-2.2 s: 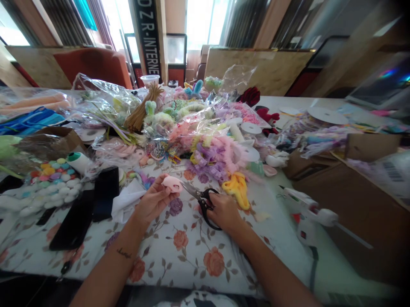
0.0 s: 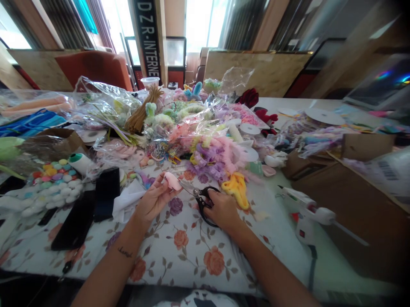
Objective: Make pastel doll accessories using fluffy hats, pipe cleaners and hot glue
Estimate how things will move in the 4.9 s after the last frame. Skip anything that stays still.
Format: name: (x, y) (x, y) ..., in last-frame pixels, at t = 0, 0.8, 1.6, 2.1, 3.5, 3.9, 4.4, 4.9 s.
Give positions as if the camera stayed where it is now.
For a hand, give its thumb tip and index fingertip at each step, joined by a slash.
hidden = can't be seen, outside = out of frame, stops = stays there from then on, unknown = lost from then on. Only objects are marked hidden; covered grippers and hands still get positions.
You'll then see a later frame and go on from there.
pink doll face: (172, 181) (173, 182) (173, 185) (174, 183) (163, 171) (172, 178) (182, 191) (186, 198)
black-handled scissors: (201, 196) (200, 196) (201, 198) (202, 194) (207, 190) stops
white hot glue gun: (308, 213) (308, 213) (308, 213) (308, 213) (308, 213) (308, 213) (308, 213) (270, 216)
left hand: (168, 181)/(168, 169) (169, 187)/(167, 174) (170, 189)/(166, 177) (169, 187)/(166, 173) (158, 170)/(159, 167) (169, 175)/(168, 172) (181, 190)/(182, 180) (188, 200)/(186, 193)
right hand: (205, 202)/(207, 201) (202, 201)/(208, 204) (203, 203)/(209, 207) (205, 201)/(210, 205) (132, 306)/(123, 284) (147, 270)/(144, 261) (284, 220)/(281, 217) unknown

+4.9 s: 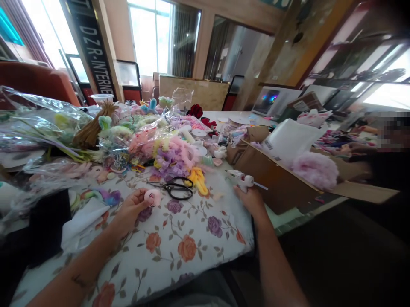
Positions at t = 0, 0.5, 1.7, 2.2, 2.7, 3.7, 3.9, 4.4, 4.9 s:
white hot glue gun: (218, 189) (191, 200) (182, 221) (188, 215) (193, 211) (185, 225) stops
left hand: (154, 198)/(153, 194) (152, 198)/(150, 198) (147, 197)/(147, 199) (147, 197)/(149, 196) (148, 200)/(148, 194) (150, 202)/(150, 201) stops

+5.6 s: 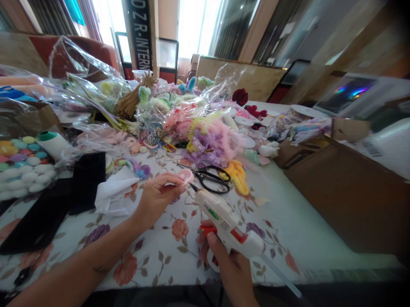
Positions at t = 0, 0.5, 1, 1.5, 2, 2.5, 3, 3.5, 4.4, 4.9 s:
pink doll face: (185, 177) (181, 176) (175, 175) (175, 175) (175, 175) (176, 176) (177, 175) (176, 171) (196, 210) (198, 199)
white hot glue gun: (225, 225) (225, 223) (225, 221) (225, 220) (224, 220) (224, 220) (225, 220) (235, 220) (233, 199) (262, 206)
left hand: (185, 187)/(184, 186) (183, 187)/(184, 186) (179, 187)/(186, 187) (176, 188)/(186, 188) (175, 191)/(187, 189) (177, 190)/(187, 190) (179, 189)/(188, 188) (178, 182)/(180, 182) (193, 204)/(194, 202) (197, 204)/(195, 198)
right hand: (209, 230)/(202, 220) (207, 228)/(198, 223) (208, 227)/(197, 226) (207, 227)/(196, 226) (207, 227)/(196, 226) (206, 227)/(196, 226) (208, 226)/(196, 222) (217, 225)/(202, 220) (200, 211)/(206, 197) (227, 204)/(239, 191)

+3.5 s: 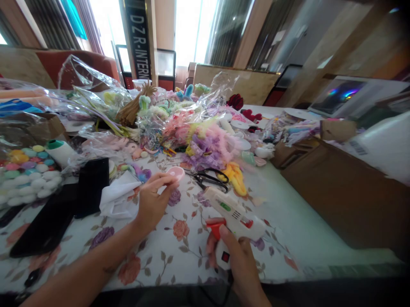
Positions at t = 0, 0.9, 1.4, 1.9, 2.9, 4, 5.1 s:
pink doll face: (176, 174) (195, 210) (197, 199) (199, 209) (183, 180) (182, 180) (171, 174)
white hot glue gun: (232, 218) (232, 199) (259, 204) (236, 204) (226, 221) (220, 220) (218, 215)
left hand: (178, 184)/(180, 184) (193, 203)/(193, 203) (196, 204)/(195, 199) (199, 217)/(200, 215) (182, 185)/(178, 184) (183, 187)/(178, 188) (177, 188)/(181, 191)
right hand: (216, 222)/(202, 220) (199, 211)/(205, 198) (224, 203)/(236, 191) (203, 210)/(207, 197) (206, 228)/(199, 232) (206, 227)/(199, 222) (202, 225)/(193, 233)

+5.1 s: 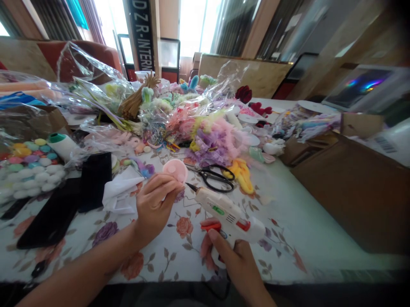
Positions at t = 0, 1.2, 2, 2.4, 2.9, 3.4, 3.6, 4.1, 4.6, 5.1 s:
pink doll face: (175, 171) (175, 172) (179, 171) (183, 171) (183, 175) (187, 176) (190, 179) (188, 177) (189, 183) (189, 182)
white hot glue gun: (227, 217) (226, 218) (227, 214) (301, 205) (311, 187) stops
left hand: (181, 185)/(185, 189) (179, 190)/(187, 191) (184, 185)/(186, 187) (180, 175)/(178, 174) (181, 178)/(178, 173) (185, 180)/(182, 179) (187, 182)/(185, 183) (186, 181)/(185, 181) (187, 190)/(191, 190) (145, 143)/(150, 138)
right hand: (208, 225)/(198, 231) (206, 227)/(197, 227) (211, 222)/(200, 220) (274, 206)/(268, 217) (296, 190)/(298, 198) (304, 208)/(322, 228) (298, 198)/(297, 199) (204, 175)/(200, 171) (211, 173)/(200, 169) (208, 181)/(192, 181)

